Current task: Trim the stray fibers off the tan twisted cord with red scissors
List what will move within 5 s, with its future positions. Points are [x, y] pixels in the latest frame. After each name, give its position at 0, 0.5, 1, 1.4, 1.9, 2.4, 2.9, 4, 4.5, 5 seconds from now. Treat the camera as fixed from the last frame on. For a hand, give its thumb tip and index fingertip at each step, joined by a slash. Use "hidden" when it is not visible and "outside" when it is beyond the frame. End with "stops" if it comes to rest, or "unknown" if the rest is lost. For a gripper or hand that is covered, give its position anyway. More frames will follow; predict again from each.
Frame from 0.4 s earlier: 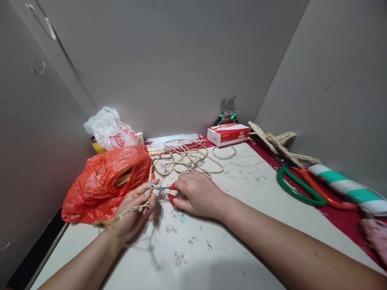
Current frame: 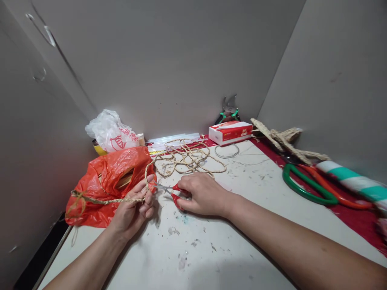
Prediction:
small red-handled scissors: [172, 192] [170, 192] [169, 191] [169, 189] [169, 192] [170, 186] [169, 192] [169, 184] [171, 179] [172, 178]
tan twisted cord: [147, 197] [149, 200] [150, 201] [149, 199] [151, 200] [151, 200] [150, 201] [166, 209] [167, 201] [168, 202]
left hand: [148, 192]/[152, 177] [151, 192]/[156, 177] [153, 193]/[158, 179] [153, 190]/[156, 179] [154, 192]/[157, 176] [154, 191]/[158, 184] [154, 191]/[157, 179] [167, 203]/[162, 183] [167, 202]/[168, 202] [168, 206]/[171, 204]
right hand: [178, 198]/[184, 196] [175, 199]/[182, 197] [174, 197]/[181, 194] [175, 196]/[181, 192] [174, 199]/[181, 195] [174, 194]/[181, 191] [176, 197]/[181, 196] [172, 193]/[176, 201] [175, 188]/[180, 195] [175, 188]/[180, 193]

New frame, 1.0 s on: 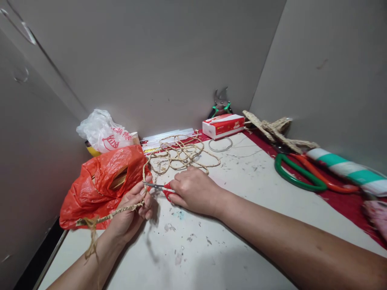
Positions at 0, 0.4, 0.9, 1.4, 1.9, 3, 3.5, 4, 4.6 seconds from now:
small red-handled scissors: [164, 188] [164, 187] [164, 190] [164, 184] [164, 190] [163, 182] [164, 177] [165, 176] [164, 186]
tan twisted cord: [144, 200] [143, 198] [145, 200] [145, 199] [145, 200] [161, 207] [161, 199] [162, 200] [144, 188]
left hand: [147, 192]/[151, 177] [146, 189]/[150, 177] [148, 191]/[151, 175] [148, 190]/[151, 182] [148, 190]/[152, 177] [161, 201]/[157, 182] [161, 200]/[162, 200] [162, 204]/[166, 202] [145, 188]/[150, 187]
right hand: [169, 195]/[176, 191] [169, 194]/[176, 189] [169, 196]/[176, 192] [169, 192]/[176, 188] [170, 194]/[177, 193] [166, 190]/[170, 199] [169, 185]/[174, 192] [168, 185]/[173, 191] [171, 192]/[175, 189]

